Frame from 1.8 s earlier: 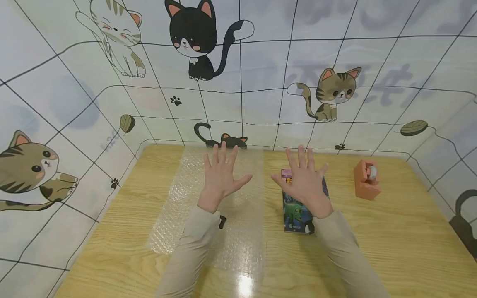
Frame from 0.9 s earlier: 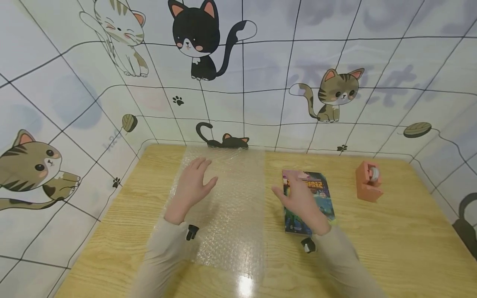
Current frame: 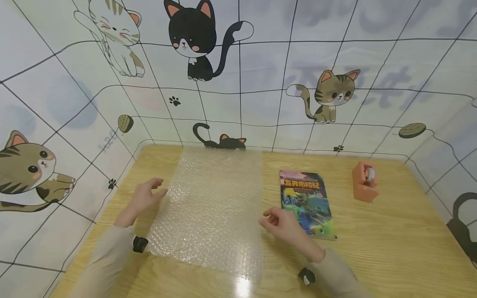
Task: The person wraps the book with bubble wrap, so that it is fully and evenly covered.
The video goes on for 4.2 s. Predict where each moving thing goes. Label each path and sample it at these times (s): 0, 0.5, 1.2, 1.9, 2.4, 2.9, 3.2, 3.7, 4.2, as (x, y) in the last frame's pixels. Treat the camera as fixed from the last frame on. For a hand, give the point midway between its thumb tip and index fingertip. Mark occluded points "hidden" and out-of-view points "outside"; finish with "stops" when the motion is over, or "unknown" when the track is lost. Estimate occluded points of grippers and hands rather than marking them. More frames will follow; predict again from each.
clear bubble wrap sheet: (213, 208) (213, 208) (215, 208) (223, 207) (229, 207) (231, 206) stops
left hand: (167, 185) (171, 177) (175, 183) (174, 203) (182, 217) (189, 230) (191, 234) (194, 237) (200, 242)
right hand: (264, 220) (261, 233) (266, 234) (281, 213) (288, 193) (288, 182) (288, 180) (289, 180) (305, 175)

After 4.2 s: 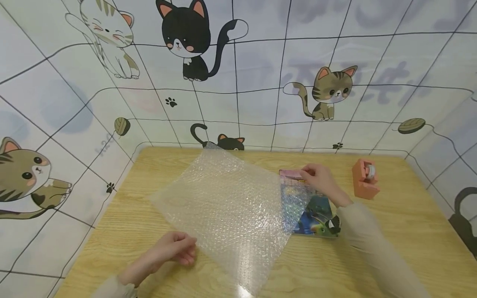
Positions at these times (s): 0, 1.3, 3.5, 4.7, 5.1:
colorful illustrated book: (306, 203) (306, 203) (309, 200) (327, 188) (345, 181)
left hand: (199, 244) (283, 161) (292, 167) (304, 153) (313, 147)
right hand: (304, 173) (328, 193) (335, 226) (358, 202) (379, 195)

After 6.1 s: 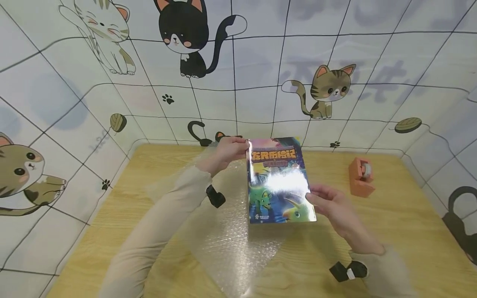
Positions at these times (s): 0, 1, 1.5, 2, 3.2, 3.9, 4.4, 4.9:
colorful illustrated book: (279, 180) (228, 204) (225, 207) (225, 209) (236, 207) (242, 206) stops
left hand: (252, 145) (208, 171) (206, 176) (207, 180) (218, 180) (229, 182) (230, 192) (230, 202)
right hand: (310, 192) (255, 214) (251, 217) (252, 218) (262, 217) (268, 216) stops

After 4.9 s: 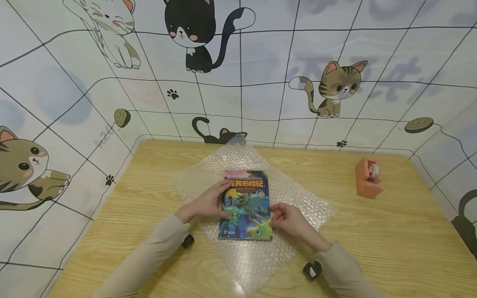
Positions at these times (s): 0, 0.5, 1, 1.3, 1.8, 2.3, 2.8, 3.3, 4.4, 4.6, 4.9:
right hand: (274, 218) (261, 252) (251, 284) (252, 280) (252, 238) (252, 214) (252, 211) (255, 199) (255, 151) (253, 154) (254, 163)

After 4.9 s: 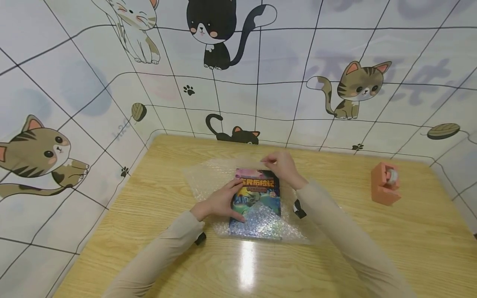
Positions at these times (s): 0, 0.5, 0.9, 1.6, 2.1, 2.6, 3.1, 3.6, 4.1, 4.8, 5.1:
right hand: (266, 162) (268, 181) (266, 186) (270, 187) (271, 186) (316, 196) (342, 212) (337, 202) (294, 186) (254, 193) (251, 195)

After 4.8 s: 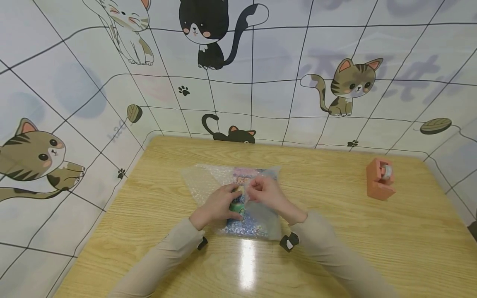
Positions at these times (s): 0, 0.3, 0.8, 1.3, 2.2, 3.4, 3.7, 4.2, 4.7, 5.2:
left hand: (246, 206) (246, 205) (246, 203) (246, 207) (237, 198) (210, 169) (237, 168) (261, 178) (264, 182) (261, 182)
right hand: (250, 192) (247, 194) (246, 199) (246, 204) (258, 207) (258, 206) (259, 206) (259, 206) (263, 205) (269, 191)

